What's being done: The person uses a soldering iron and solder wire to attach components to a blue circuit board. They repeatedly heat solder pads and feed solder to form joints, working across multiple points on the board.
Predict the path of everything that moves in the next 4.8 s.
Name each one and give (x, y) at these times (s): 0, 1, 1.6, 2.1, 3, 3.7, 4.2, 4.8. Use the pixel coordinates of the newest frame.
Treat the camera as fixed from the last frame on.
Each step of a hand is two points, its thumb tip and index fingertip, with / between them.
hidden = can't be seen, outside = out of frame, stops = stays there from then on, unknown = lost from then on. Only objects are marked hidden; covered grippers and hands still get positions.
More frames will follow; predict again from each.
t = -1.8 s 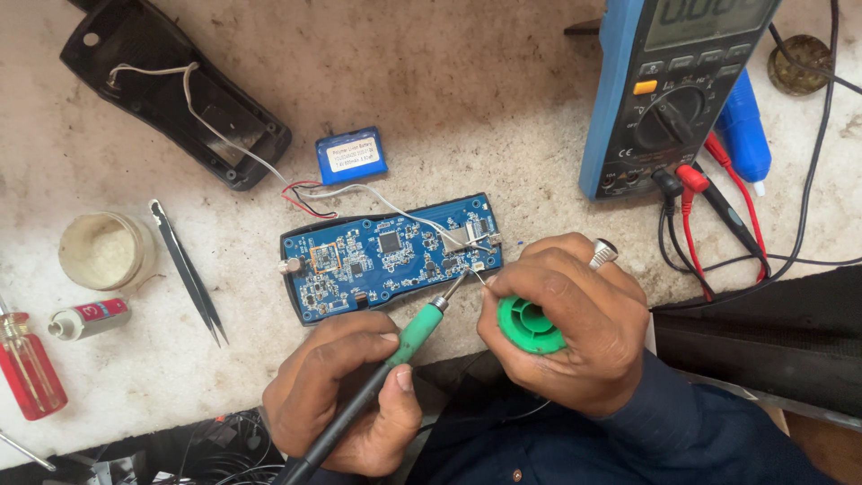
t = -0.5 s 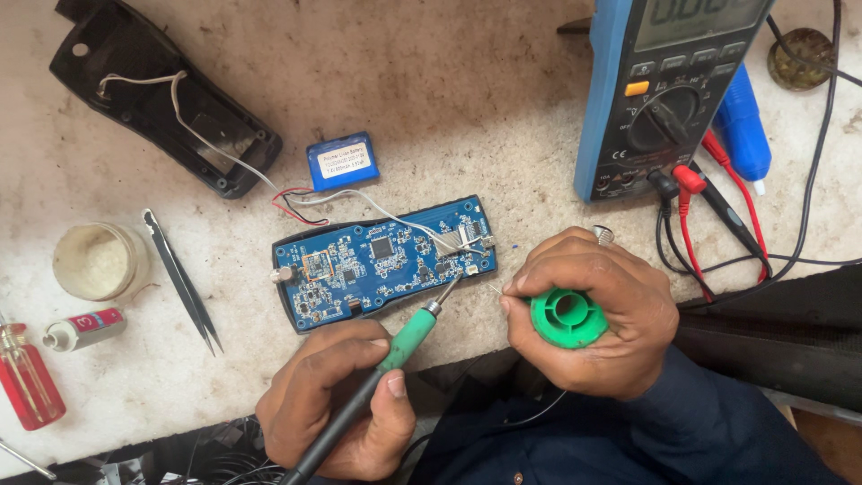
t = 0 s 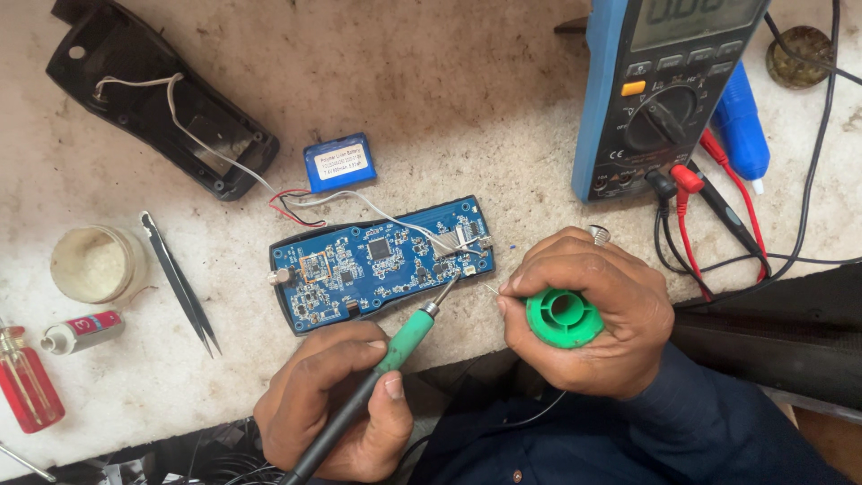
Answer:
green and black soldering iron: (399, 349) (353, 349) (383, 411) (322, 349) (364, 408) (371, 393) stops
green spool of solder wire: (564, 317) (582, 331) (542, 396) (582, 282) (567, 330) (552, 329) stops
left hand: (396, 364)/(367, 343) (383, 416)/(365, 369) (461, 457)/(443, 445) (309, 417)/(295, 338) (357, 437)/(322, 414) (364, 415)/(328, 398) (362, 411)/(328, 394) (359, 410)/(320, 396)
right hand: (503, 299)/(526, 279) (512, 325)/(537, 305) (516, 449)/(498, 372) (526, 311)/(544, 262) (500, 323)/(530, 291) (488, 324)/(513, 296) (484, 325)/(511, 292) (488, 327)/(518, 296)

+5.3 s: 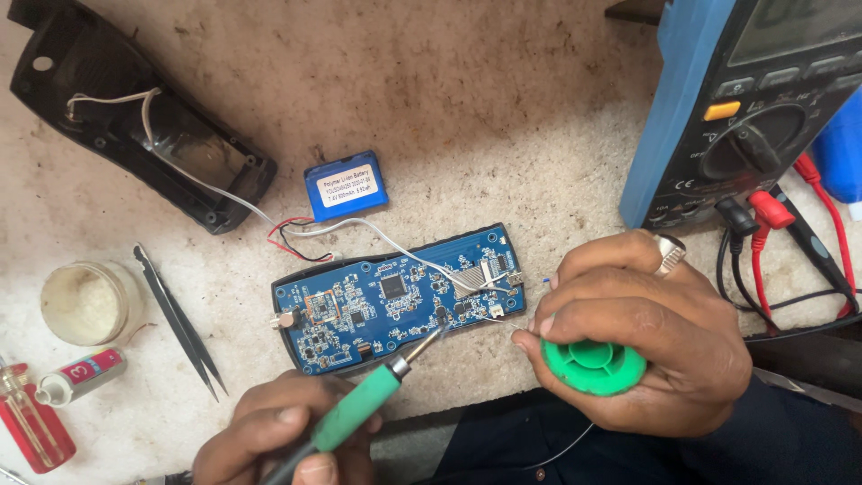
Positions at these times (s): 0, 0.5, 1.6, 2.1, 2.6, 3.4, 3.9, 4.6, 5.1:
green and black soldering iron: (350, 414) (343, 360) (354, 338) (355, 338) (354, 338) (223, 367) (247, 393) (262, 435) (353, 443)
green spool of solder wire: (594, 361) (579, 335) (566, 334) (557, 334) (574, 338) (601, 330) (610, 325) (540, 371) (507, 361)
blue circuit board in black case: (399, 300) (399, 300) (399, 300) (399, 300) (399, 300) (402, 295) (435, 267) stops
left hand: (327, 446)/(297, 408) (287, 373)/(301, 344) (302, 341)/(321, 319) (302, 342)/(321, 320) (304, 343)/(322, 321) (315, 381)/(260, 359) (371, 389)/(292, 374) outside/(244, 423) (355, 458)/(327, 438)
right hand: (515, 343)/(551, 317) (511, 336)/(540, 305) (504, 341)/(523, 310) (497, 337)/(518, 306) (505, 338)/(533, 308) (526, 328)/(559, 301) (537, 327)/(565, 292) (482, 379)/(498, 339) (451, 365)/(466, 334)

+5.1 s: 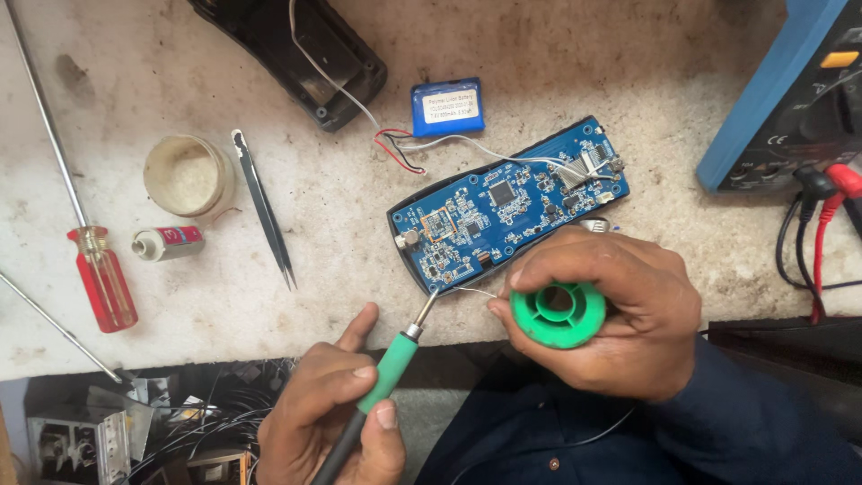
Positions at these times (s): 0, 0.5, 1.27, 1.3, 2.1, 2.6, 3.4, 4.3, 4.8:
green and black soldering iron: (385, 375) (427, 385) (314, 308) (315, 306) (330, 287) (330, 293) (334, 286) stops
green spool of solder wire: (558, 309) (567, 398) (628, 300) (624, 301) (604, 292) (593, 295) (583, 294) stops
left hand: (383, 391)/(364, 363) (481, 431)/(472, 406) (323, 364)/(291, 283) (315, 359)/(289, 286) (305, 290)/(308, 267) (306, 298)/(308, 275) (312, 294)/(315, 271) stops
right hand: (496, 311)/(525, 275) (504, 424)/(516, 368) (538, 303)/(569, 261) (535, 300)/(566, 262) (528, 285)/(550, 252) (522, 288)/(542, 257) (511, 286)/(530, 262) stops

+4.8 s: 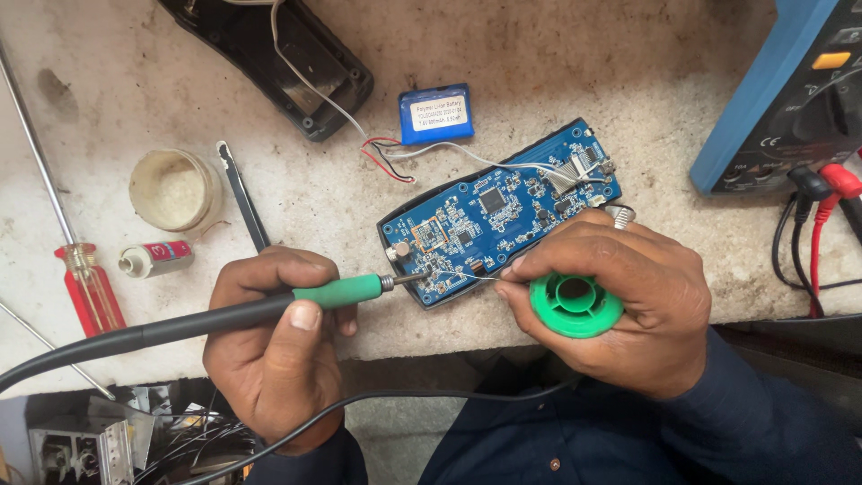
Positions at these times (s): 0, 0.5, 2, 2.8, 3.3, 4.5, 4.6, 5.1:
green and black soldering iron: (327, 295) (326, 295) (367, 361) (369, 358) (368, 358) (346, 364) (352, 363) (369, 380)
left hand: (304, 306)/(309, 277) (300, 307)/(307, 277) (365, 372)/(344, 351) (366, 370)/(346, 353) (368, 367)/(347, 350) (349, 371)/(333, 330) (354, 371)/(339, 334) (381, 381)/(364, 355)

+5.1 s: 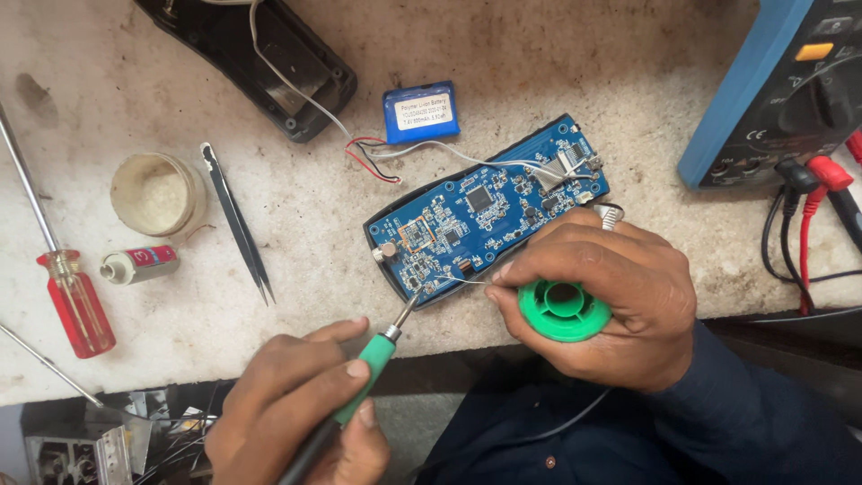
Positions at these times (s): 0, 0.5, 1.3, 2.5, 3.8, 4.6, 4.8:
green and black soldering iron: (360, 383) (371, 378) (337, 403) (349, 360) (363, 360) (368, 350) (367, 350)
green spool of solder wire: (563, 307) (562, 307) (563, 304) (553, 311) (539, 333) (526, 338) (525, 336)
left hand: (373, 383)/(354, 358) (385, 380)/(371, 354) (351, 393)/(325, 364) (347, 366)/(331, 338) (365, 362)/(342, 337) (369, 350)/(350, 332) (369, 349)/(350, 331)
right hand: (492, 293)/(510, 273) (490, 294)/(508, 274) (493, 290)/(510, 273) (483, 299)/(499, 282) (491, 290)/(492, 281) stops

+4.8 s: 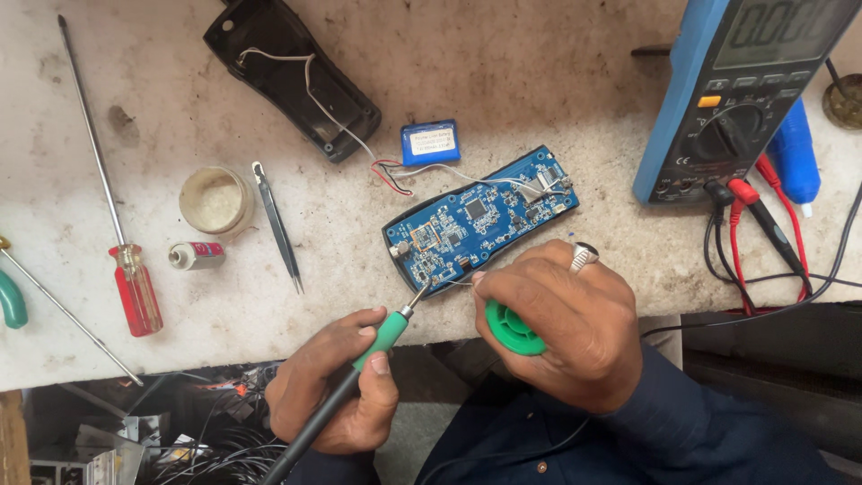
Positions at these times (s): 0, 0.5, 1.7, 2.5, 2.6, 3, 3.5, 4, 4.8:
green spool of solder wire: (515, 329) (530, 326) (504, 343) (504, 335) (508, 335) (574, 299) (559, 308) (551, 313) (546, 319)
left hand: (377, 346)/(362, 328) (379, 348)/(362, 329) (384, 349)/(365, 333) (388, 349)/(371, 333) (388, 349)/(371, 333) (381, 350)/(364, 331) (385, 354)/(366, 337) (384, 357)/(366, 337) (371, 364)/(357, 340)
right hand: (483, 296)/(482, 278) (474, 304)/(498, 291) (453, 319)/(473, 309) (452, 310)/(474, 297) (456, 313)/(479, 300) (508, 288)/(535, 268) (499, 299)/(521, 282) (493, 302)/(514, 290) (485, 313)/(505, 296)

